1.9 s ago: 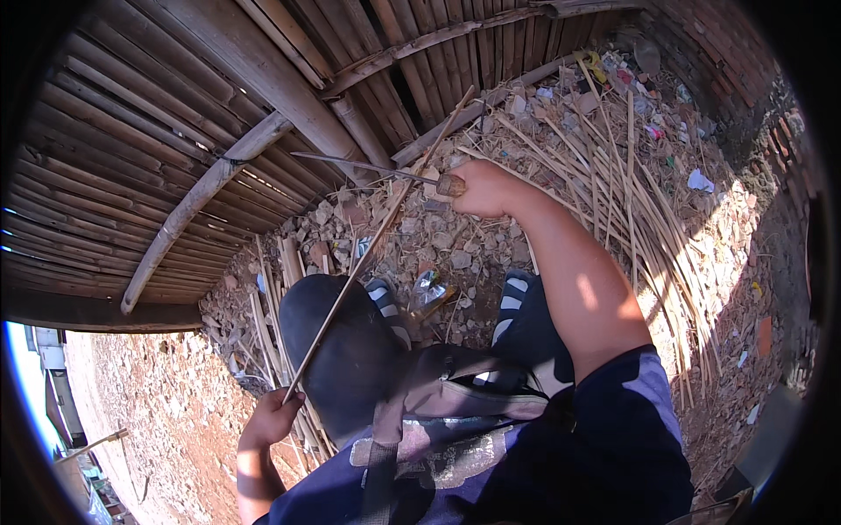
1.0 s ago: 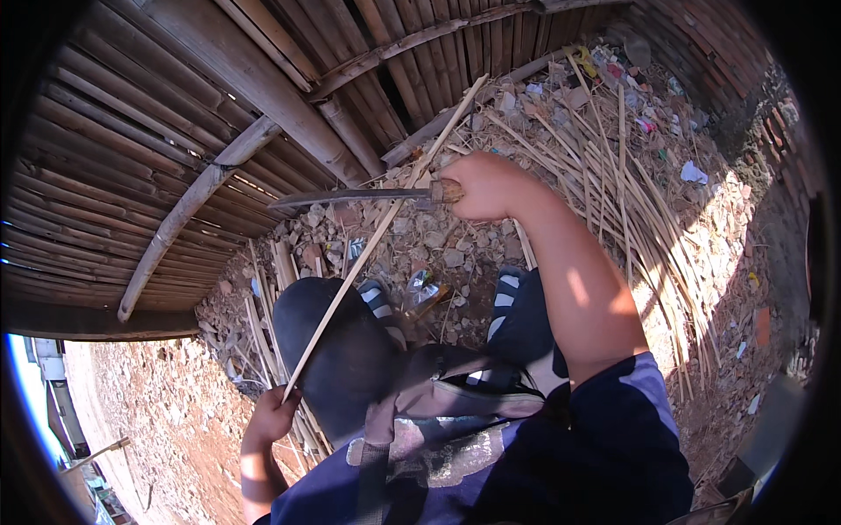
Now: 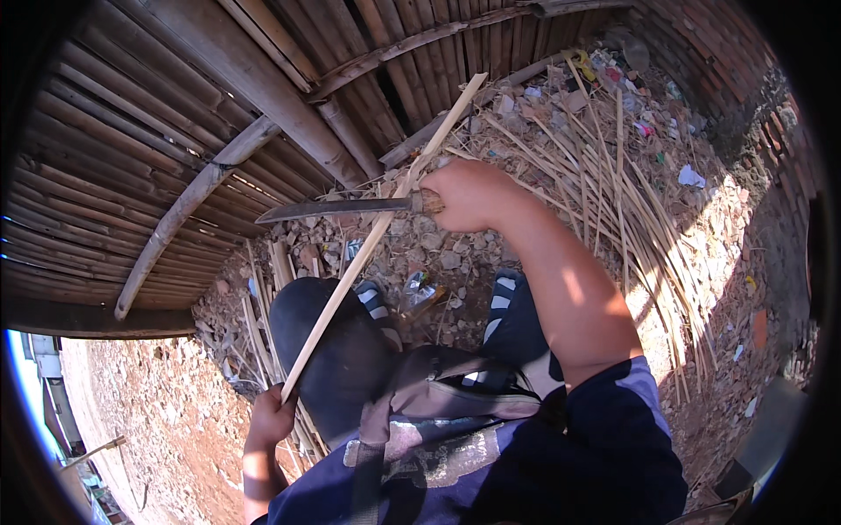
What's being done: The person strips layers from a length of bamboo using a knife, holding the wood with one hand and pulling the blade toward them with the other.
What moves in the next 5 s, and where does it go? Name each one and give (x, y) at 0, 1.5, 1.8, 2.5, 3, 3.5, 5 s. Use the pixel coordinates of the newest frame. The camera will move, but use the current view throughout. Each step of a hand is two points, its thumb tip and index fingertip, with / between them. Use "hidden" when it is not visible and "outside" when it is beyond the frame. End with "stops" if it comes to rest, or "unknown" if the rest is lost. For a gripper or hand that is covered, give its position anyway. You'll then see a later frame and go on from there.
long knife with wooden handle: (351, 206) (368, 190) (372, 180) (370, 173) (374, 167) (389, 156) (393, 163)
left hand: (295, 390)/(293, 401) (299, 386)/(293, 393) (301, 384)/(293, 391) (296, 383)/(291, 390) (297, 384)/(291, 388) (298, 384)/(295, 385) (299, 381)/(295, 382)
right hand: (448, 212)/(439, 195) (445, 217)/(445, 194) (449, 213)/(452, 194) (451, 204)/(447, 189) (452, 204)/(448, 187) (461, 198)/(459, 182) (466, 199)/(461, 183)

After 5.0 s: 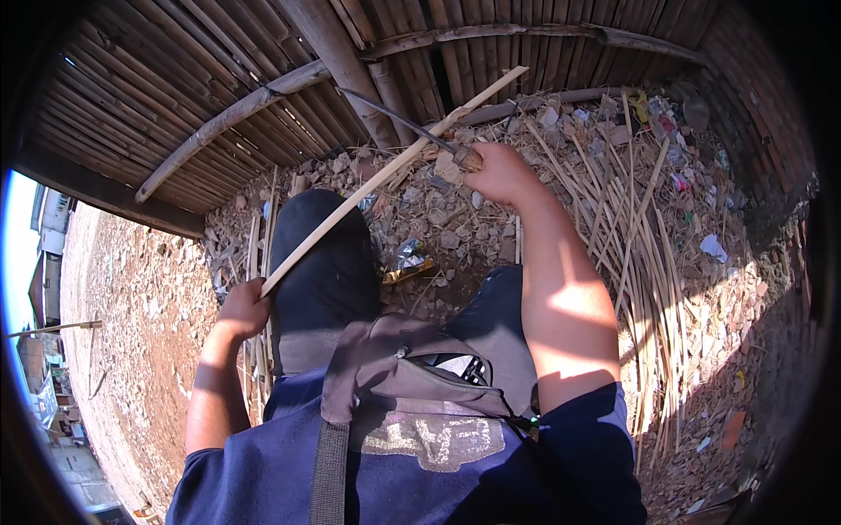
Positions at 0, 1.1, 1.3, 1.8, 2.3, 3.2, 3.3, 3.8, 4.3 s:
long pale bamboo strip: (385, 173) (380, 177) (379, 170) (363, 161) (367, 175) (376, 184) (376, 185) (368, 182) (370, 174)
long knife with wooden handle: (413, 126) (406, 127) (402, 125) (340, 196) (330, 206) (321, 200) (322, 211) (350, 164) (361, 146)
right hand: (469, 176)/(471, 162) (464, 179)/(466, 161) (462, 178)/(464, 160) (424, 212)/(421, 196) (406, 220)/(408, 203) (394, 218)/(397, 203) (397, 218)/(400, 205) (408, 197)/(410, 188) (415, 188)/(421, 179)

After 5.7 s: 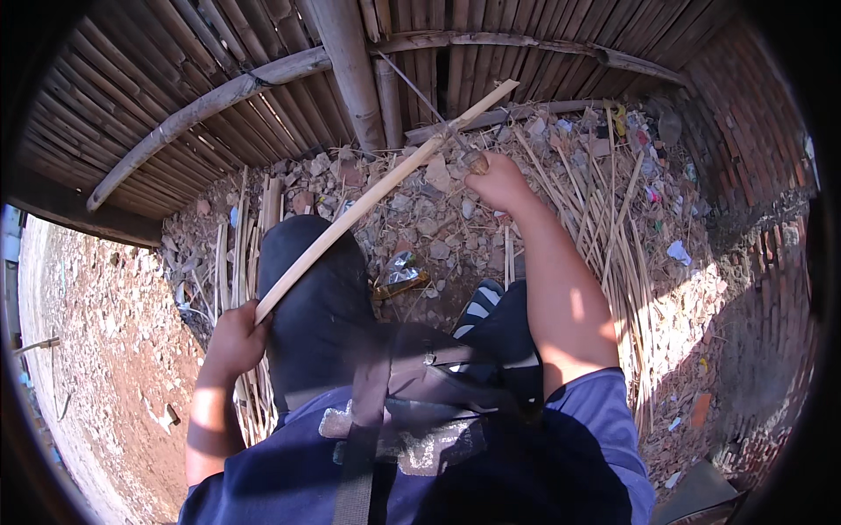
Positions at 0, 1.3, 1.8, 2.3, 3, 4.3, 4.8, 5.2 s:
long pale bamboo strip: (377, 192) (378, 181) (380, 183) (381, 180) (380, 188) (383, 195) (386, 179) (388, 177)
long knife with wooden handle: (431, 109) (387, 141) (381, 153) (381, 146) (363, 175) (440, 125) (396, 149) (512, 89)
right hand: (467, 180)/(472, 170) (458, 190)/(463, 177) (458, 197)/(458, 182) (453, 198)/(455, 185) (448, 212)/(444, 197) (482, 183)/(484, 173) (476, 190)/(474, 176) (515, 159)/(520, 150)

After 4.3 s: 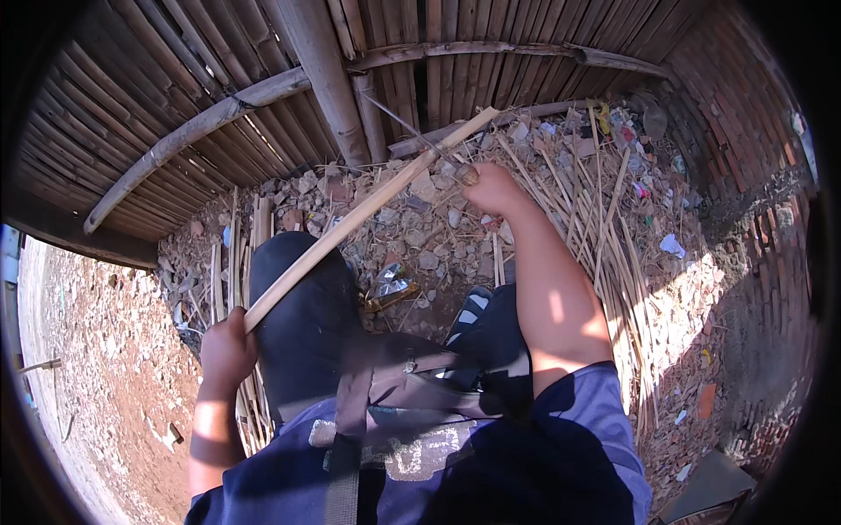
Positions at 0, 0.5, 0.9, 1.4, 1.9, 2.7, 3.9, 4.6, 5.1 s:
long pale bamboo strip: (367, 207) (370, 192) (371, 190) (358, 184) (366, 194) (369, 203) (374, 197) (373, 198) (357, 213)
long knife with wooden handle: (419, 135) (376, 161) (488, 94) (453, 90) (343, 196) (330, 214) (383, 142) (370, 162) (355, 178)
left hand: (244, 332)/(239, 322) (245, 334)/(241, 326) (242, 332)/(236, 327) (259, 346)/(245, 356) (257, 344)/(247, 357) (261, 346)/(250, 357) (262, 335)/(251, 345) (258, 335)/(248, 347) (239, 356)/(231, 367)
right hand: (464, 190)/(465, 180) (457, 197)/(454, 183) (496, 164)/(501, 155) (490, 159)/(498, 143) (435, 215)/(428, 196) (428, 225)/(423, 207) (452, 197)/(451, 186) (450, 203)/(449, 190) (441, 208)/(439, 195)

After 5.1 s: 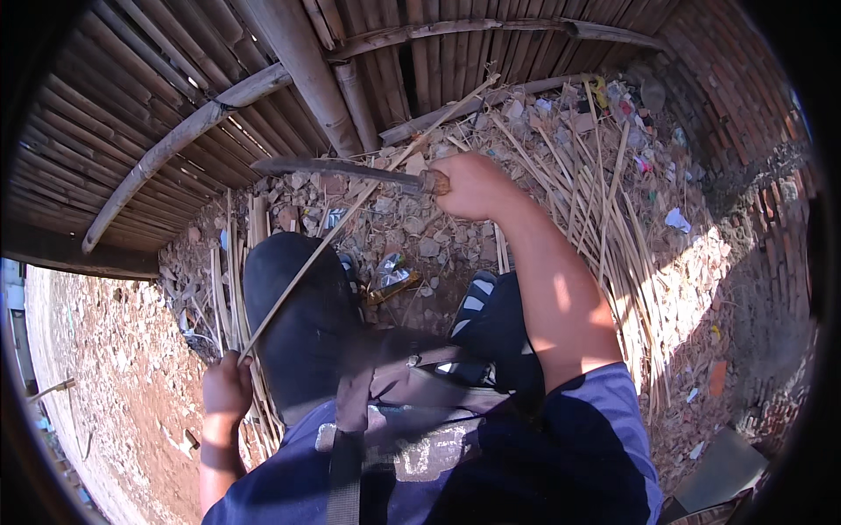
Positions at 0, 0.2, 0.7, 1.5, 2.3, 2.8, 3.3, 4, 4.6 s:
long knife with wooden handle: (352, 169) (415, 114) (400, 125) (382, 147) (335, 197) (344, 191) (358, 164) (397, 120) (388, 121)
right hand: (443, 196)/(441, 182) (465, 172)/(467, 161) (456, 181)/(462, 169) (456, 188)/(450, 175) (432, 206)/(428, 186) (445, 198)/(442, 183) (458, 188)/(455, 173) (466, 178)/(466, 168) (455, 181)/(459, 172)

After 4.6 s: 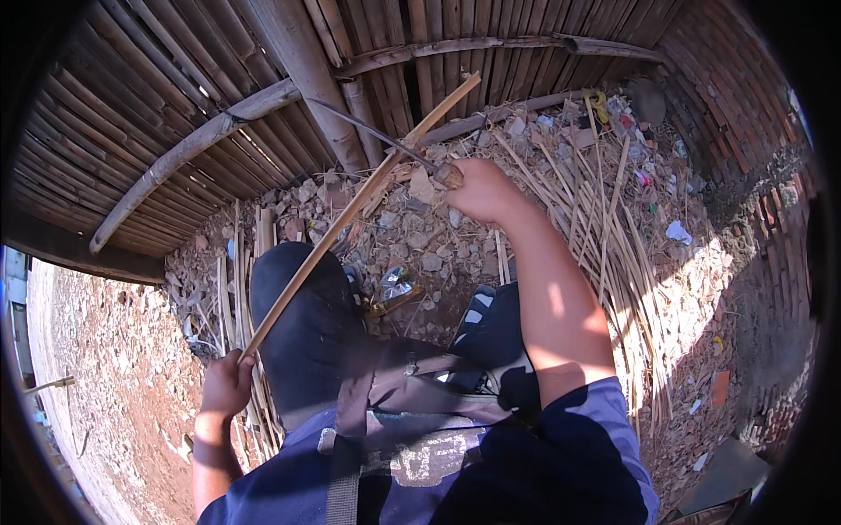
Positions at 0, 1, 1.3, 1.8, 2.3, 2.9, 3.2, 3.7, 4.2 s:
long pale bamboo strip: (352, 210) (359, 211) (363, 213) (363, 211) (365, 206) (368, 220) (363, 209) (352, 209) (359, 207)
long knife with wooden handle: (386, 139) (436, 115) (383, 155) (401, 146) (437, 114) (395, 151) (395, 135) (389, 153) (435, 107)
right hand: (450, 196)/(454, 188) (476, 176)/(475, 164) (457, 204)/(454, 195) (462, 191)/(462, 181) (482, 175)/(482, 163) (463, 194)/(461, 182) (461, 194)/(458, 180) (442, 201)/(449, 189) (470, 181)/(469, 171)

